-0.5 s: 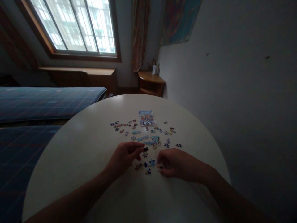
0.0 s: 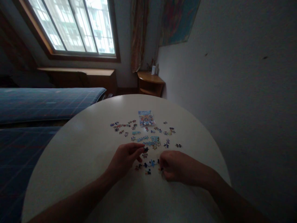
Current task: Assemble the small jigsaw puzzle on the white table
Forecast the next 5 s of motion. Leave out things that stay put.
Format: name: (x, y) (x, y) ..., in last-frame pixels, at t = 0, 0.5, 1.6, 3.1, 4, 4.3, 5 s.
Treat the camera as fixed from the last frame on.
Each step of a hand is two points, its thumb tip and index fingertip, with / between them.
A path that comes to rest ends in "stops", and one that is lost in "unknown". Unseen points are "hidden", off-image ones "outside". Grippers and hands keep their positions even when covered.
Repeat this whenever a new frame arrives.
black and yellow puzzle piece: (146, 149) (146, 150) (144, 146) (157, 161) (156, 159) (155, 155) (151, 154)
blue and yellow puzzle piece: (148, 172) (148, 172) (148, 172) (148, 172) (148, 172) (148, 168) (146, 154)
left hand: (144, 149)/(145, 147) (145, 150)/(147, 148) (142, 146)/(143, 146) (146, 165)/(152, 150) (144, 168)/(148, 166) (144, 168)/(147, 166) (145, 156)/(144, 156)
right hand: (168, 174)/(164, 170) (165, 174)/(160, 170) (147, 146)/(145, 142) (161, 160)/(158, 160) (160, 159)/(153, 156) (159, 157)/(151, 154) (152, 154)/(149, 150)

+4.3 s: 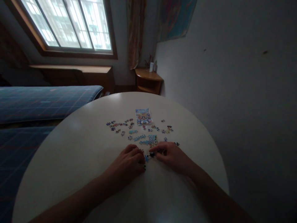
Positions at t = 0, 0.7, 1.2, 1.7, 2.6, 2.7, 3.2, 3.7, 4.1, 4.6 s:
black and yellow puzzle piece: (152, 154) (148, 153) (147, 155) (147, 153) (147, 153) (147, 153) (147, 155) (147, 148) stops
blue and yellow puzzle piece: (144, 167) (142, 153) (143, 155) (143, 154) (143, 153) (143, 154) (142, 156) (141, 146) (139, 144) (141, 148)
left hand: (141, 167)/(144, 165) (142, 155)/(141, 155) (141, 155)/(142, 155) (141, 154)/(143, 154) (141, 153)/(144, 152) (141, 154)/(143, 151) (140, 156)/(143, 157) (141, 146)/(139, 150) (141, 145)/(140, 145) (144, 148)/(139, 151)
right hand: (156, 155)/(149, 153) (149, 152)/(146, 149) (148, 155)/(145, 152) (148, 151)/(144, 151) (148, 155)/(143, 150) (148, 154)/(144, 150) (148, 155)/(145, 153) (148, 149)/(147, 146) stops

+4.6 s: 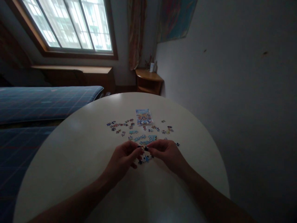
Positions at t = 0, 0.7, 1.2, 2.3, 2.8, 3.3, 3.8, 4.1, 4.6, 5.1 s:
black and yellow puzzle piece: (146, 149) (146, 150) (146, 153) (152, 167) (153, 166) (153, 169) stops
blue and yellow puzzle piece: (142, 148) (143, 149) (142, 153) (146, 167) (146, 168) (147, 168) (147, 168) (147, 168) hidden hidden
left hand: (144, 148)/(140, 152) (144, 151)/(144, 152) (143, 154)/(143, 157) (141, 170)/(145, 172) (142, 169)/(145, 169) (142, 168)/(146, 166) (144, 170)/(145, 169) stops
right hand: (147, 150)/(146, 147) (147, 150)/(145, 148) (147, 154)/(145, 152) (156, 166)/(152, 167) (158, 171)/(153, 163) (157, 175)/(152, 162) (157, 171)/(154, 166) (157, 171)/(152, 166) (157, 171)/(151, 170) (157, 171)/(152, 170)

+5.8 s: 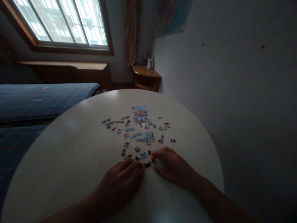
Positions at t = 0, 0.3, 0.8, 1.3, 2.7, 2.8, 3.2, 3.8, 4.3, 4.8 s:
left hand: (140, 174)/(146, 171) (137, 176)/(144, 172) (137, 175)/(144, 171) (137, 173)/(145, 170) stops
right hand: (157, 168)/(151, 156) (155, 165)/(151, 158) (155, 165)/(150, 158) (152, 167)/(146, 164) (150, 165)/(147, 162) (150, 165)/(147, 162) (149, 165)/(146, 162) (149, 166)/(145, 163) (150, 167)/(147, 159) (153, 159)/(146, 155)

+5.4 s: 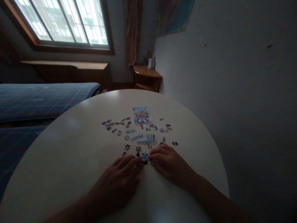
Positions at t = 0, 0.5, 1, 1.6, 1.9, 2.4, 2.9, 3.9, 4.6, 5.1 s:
black and yellow puzzle piece: (145, 162) (145, 160) (146, 159) (146, 159) (146, 161) (150, 169) (157, 166) (158, 163) (152, 169) (147, 163)
blue and yellow puzzle piece: hidden hidden hidden hidden hidden (147, 177) (161, 176) hidden (147, 175) (141, 164)
light blue puzzle piece: (145, 156) (145, 156) (145, 156) (145, 156) (145, 156) (145, 156) (146, 155) (144, 163) (145, 156) (145, 156)
left hand: (135, 176)/(147, 166) (135, 176)/(144, 163) (134, 176)/(145, 160) (136, 176)/(146, 160) (136, 177)/(146, 167) (138, 177)/(149, 170) (137, 181)/(148, 163) (140, 172)/(144, 171) (135, 166)/(142, 163) (137, 165)/(144, 162)
right hand: (153, 163)/(148, 159) (153, 161)/(147, 159) (151, 157)/(147, 161) (152, 162)/(148, 157) (152, 162)/(149, 159) (155, 165)/(149, 166) (157, 171)/(155, 167) (157, 169)/(151, 162) (157, 168)/(156, 164) (151, 164)/(153, 161)

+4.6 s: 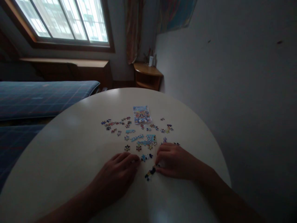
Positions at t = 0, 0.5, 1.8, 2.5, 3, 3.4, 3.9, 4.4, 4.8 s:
black and yellow puzzle piece: (153, 170) (147, 164) stops
blue and yellow puzzle piece: (148, 177) (141, 166) (141, 166) hidden hidden hidden hidden hidden hidden
left hand: (135, 167)/(142, 165) (137, 167)/(144, 164) (138, 167)/(142, 166) (138, 169)/(147, 163) (138, 169)/(142, 167) (138, 165)/(140, 167) (139, 165)/(142, 166) (140, 169)/(148, 166) (140, 170)/(146, 167)
right hand: (158, 170)/(157, 166) (152, 166)/(153, 162) (151, 164)/(149, 160) (150, 162)/(149, 163) (151, 162)/(150, 164) (152, 164)/(149, 162) (154, 166)/(150, 160) (154, 165)/(151, 163) (155, 163)/(151, 161)

